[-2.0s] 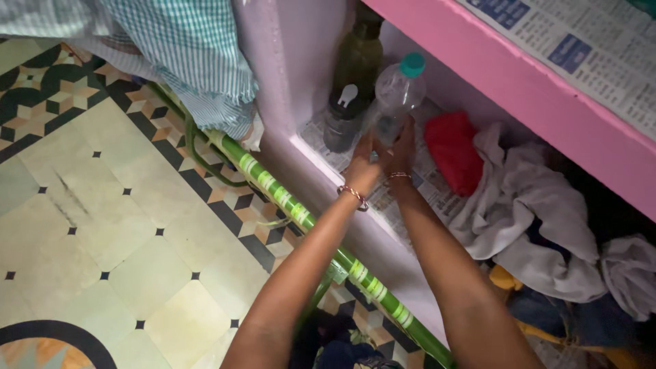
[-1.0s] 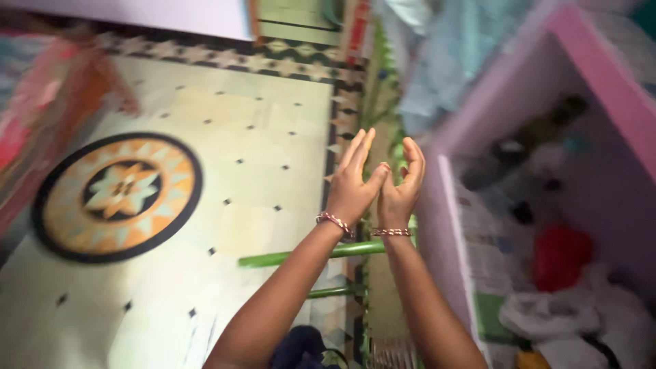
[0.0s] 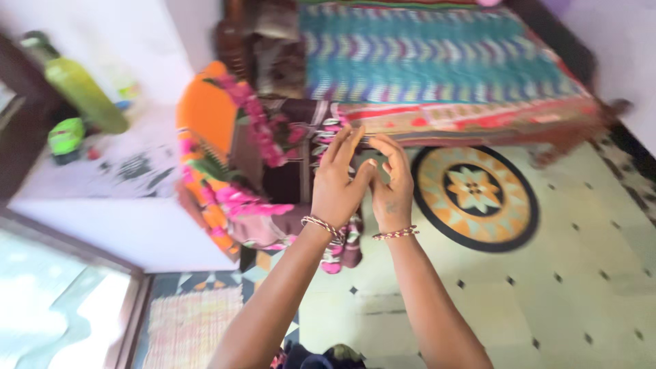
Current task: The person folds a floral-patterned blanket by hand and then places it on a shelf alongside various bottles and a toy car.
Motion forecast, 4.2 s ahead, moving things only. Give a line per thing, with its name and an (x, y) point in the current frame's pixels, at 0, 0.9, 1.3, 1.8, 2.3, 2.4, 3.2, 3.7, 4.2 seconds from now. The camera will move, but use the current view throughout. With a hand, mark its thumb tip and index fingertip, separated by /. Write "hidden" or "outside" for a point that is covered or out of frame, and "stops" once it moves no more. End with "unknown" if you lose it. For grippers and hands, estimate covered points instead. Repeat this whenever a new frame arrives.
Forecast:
olive green bottle with faceted cap: (80, 90) (80, 90) (80, 90) (93, 84) (78, 40) (86, 31) (415, 141) outside outside
left hand: (371, 165)/(360, 128) (99, 91)/(67, 73) (80, 91)/(51, 79) (105, 101)/(61, 81) (102, 64)/(50, 36) (111, 58)/(57, 27) (403, 185)/(393, 115) outside outside
right hand: (370, 164)/(372, 144) (104, 91)/(86, 60) (102, 99)/(95, 75) (106, 106)/(123, 83) (88, 65)/(110, 40) (91, 56)/(115, 31) (387, 171)/(437, 161) (627, 359)/outside outside

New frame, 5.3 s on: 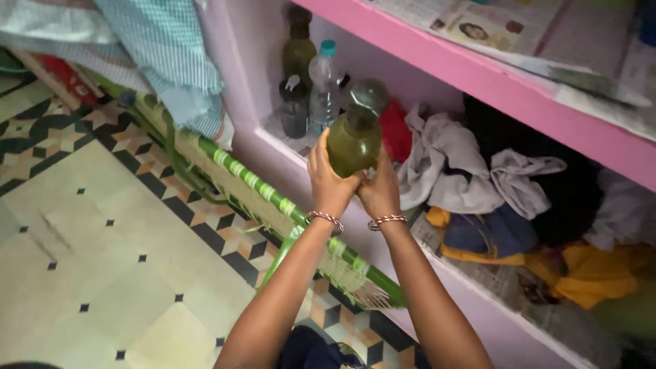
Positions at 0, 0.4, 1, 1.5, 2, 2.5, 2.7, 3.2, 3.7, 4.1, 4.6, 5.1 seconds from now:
olive green bottle with faceted cap: (355, 138) (349, 120) (350, 116) (342, 123) stops
left hand: (365, 174)/(327, 130) (356, 148)/(327, 112) (352, 143)/(327, 108) (333, 142)/(306, 114) (291, 163)/(253, 134) outside outside unknown
right hand: (357, 172)/(377, 134) (350, 149)/(367, 118) (347, 144)/(366, 116) (354, 149)/(374, 131) (319, 156)/(323, 137) outside/(133, 341) outside unknown

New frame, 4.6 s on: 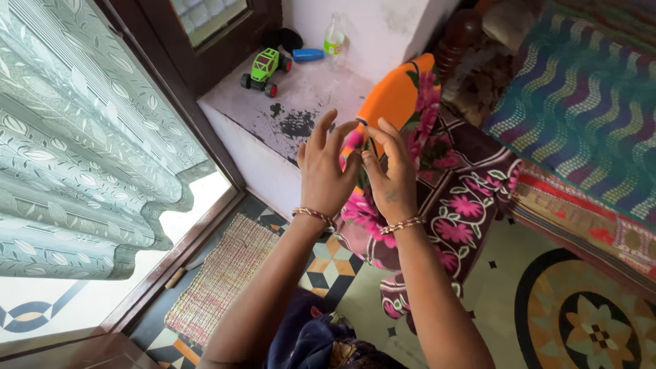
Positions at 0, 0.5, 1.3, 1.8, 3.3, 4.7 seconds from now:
green toy car: (265, 69) (265, 69) (279, 75) (382, 103) outside outside
left hand: (356, 155)/(354, 124) (291, 85)/(280, 65) (285, 79)/(268, 69) (383, 116)/(371, 89) outside outside
right hand: (365, 152)/(370, 129) (303, 89)/(307, 78) (299, 92)/(301, 96) (384, 104)/(378, 105) outside outside

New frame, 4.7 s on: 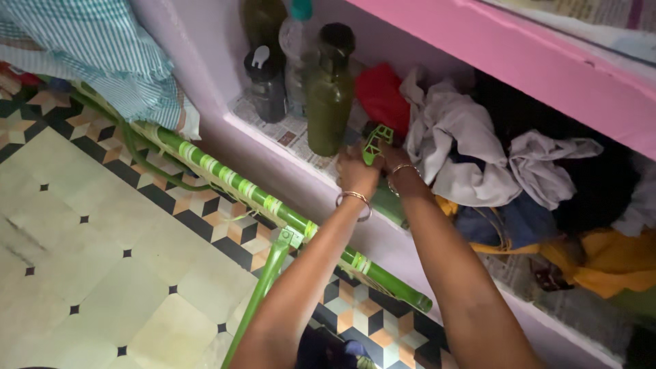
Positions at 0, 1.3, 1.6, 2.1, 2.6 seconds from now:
green toy car: (376, 146) (372, 251) (372, 251) hidden hidden
left hand: (381, 158)/(359, 141) outside unknown
right hand: (380, 139)/(377, 146) outside unknown

